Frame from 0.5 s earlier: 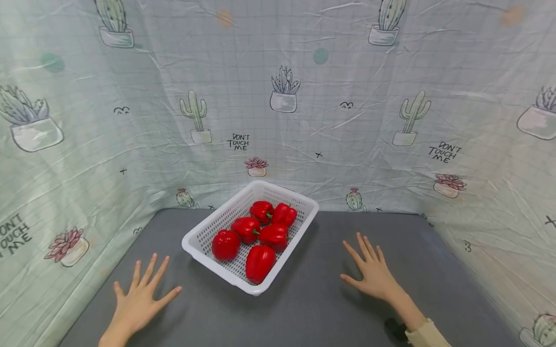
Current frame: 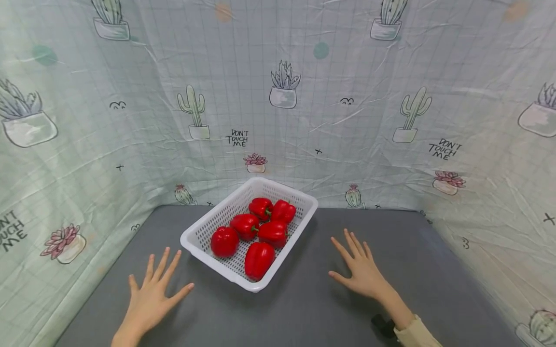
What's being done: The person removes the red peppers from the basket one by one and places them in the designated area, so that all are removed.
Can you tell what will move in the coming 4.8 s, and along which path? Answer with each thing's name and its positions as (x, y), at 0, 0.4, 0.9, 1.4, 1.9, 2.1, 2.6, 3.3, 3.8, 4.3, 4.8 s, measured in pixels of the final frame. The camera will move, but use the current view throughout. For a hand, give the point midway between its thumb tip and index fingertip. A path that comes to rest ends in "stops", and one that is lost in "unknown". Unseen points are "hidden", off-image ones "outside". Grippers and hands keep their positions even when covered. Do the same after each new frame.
red bell pepper: (259, 260) (259, 260) (259, 260) (259, 260) (259, 260) (259, 260) (259, 260) (256, 261) (256, 259) (254, 257) (252, 251)
left hand: (185, 268) (196, 264) (216, 257) (211, 249) (204, 240) stops
right hand: (329, 257) (317, 254) (299, 249) (280, 246) (267, 246) (262, 246) (252, 246) (247, 254) (245, 258) (248, 260) (247, 253)

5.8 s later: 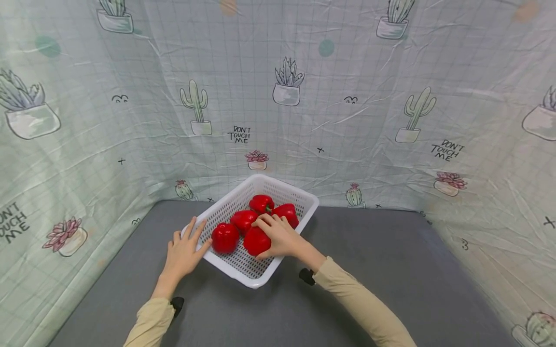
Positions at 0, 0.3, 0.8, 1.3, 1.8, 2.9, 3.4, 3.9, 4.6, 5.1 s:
red bell pepper: (258, 240) (265, 238) (277, 234) (298, 235) (312, 240) (338, 242) (341, 238) (341, 232) stops
right hand: (252, 242) (257, 239) (273, 236) (291, 237) (308, 241) (330, 242) (333, 237) stops

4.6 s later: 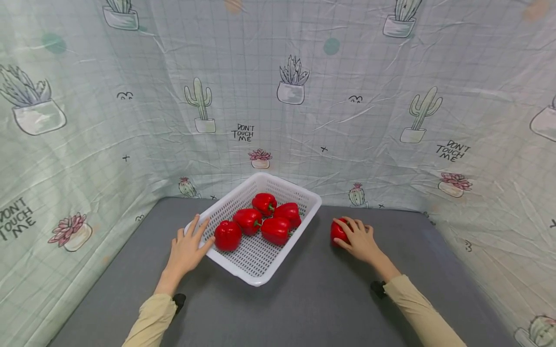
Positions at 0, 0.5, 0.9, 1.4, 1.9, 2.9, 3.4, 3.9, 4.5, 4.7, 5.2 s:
right hand: (333, 231) (335, 233) (335, 234) (332, 231) (323, 233) (296, 228) (283, 224) (274, 220) (267, 224) (267, 226) (270, 230)

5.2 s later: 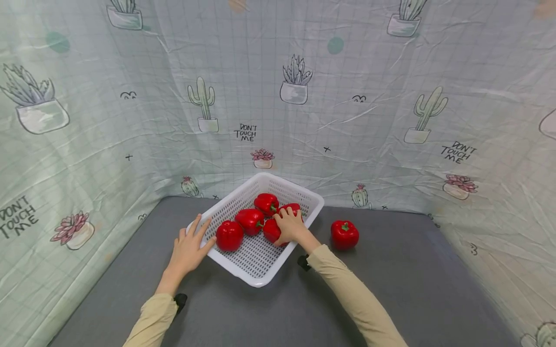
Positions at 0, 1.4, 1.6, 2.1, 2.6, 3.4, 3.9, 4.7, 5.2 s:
red bell pepper: (275, 230) (273, 220) (272, 219) (273, 221) (274, 222) (284, 229) (294, 233) (317, 245) (335, 249)
right hand: (272, 231) (269, 221) (268, 221) (267, 219) (269, 223) (276, 229) (288, 233) (313, 246) (331, 250)

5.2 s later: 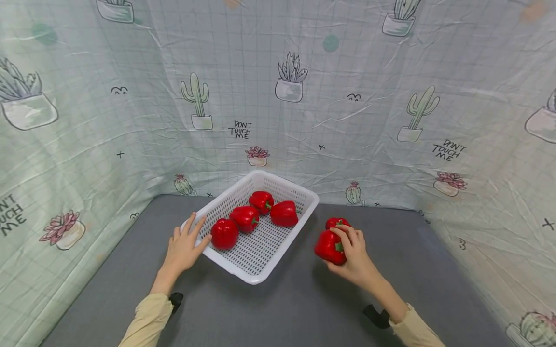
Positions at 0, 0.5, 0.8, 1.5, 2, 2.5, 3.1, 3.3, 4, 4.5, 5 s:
red bell pepper: (331, 247) (348, 248) (357, 247) (372, 244) (377, 241) (375, 238) (370, 234) (368, 233) (365, 233) stops
right hand: (327, 248) (345, 249) (354, 247) (372, 244) (376, 241) (373, 239) (367, 234) (365, 232) stops

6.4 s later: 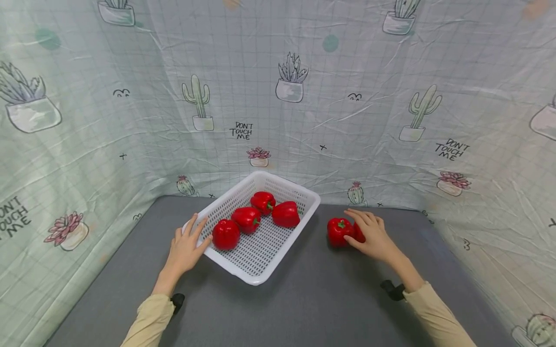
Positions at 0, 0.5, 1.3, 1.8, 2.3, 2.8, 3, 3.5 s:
right hand: (344, 226) (317, 213) (268, 175) (253, 171) (257, 183) (256, 194) (256, 197) (259, 203)

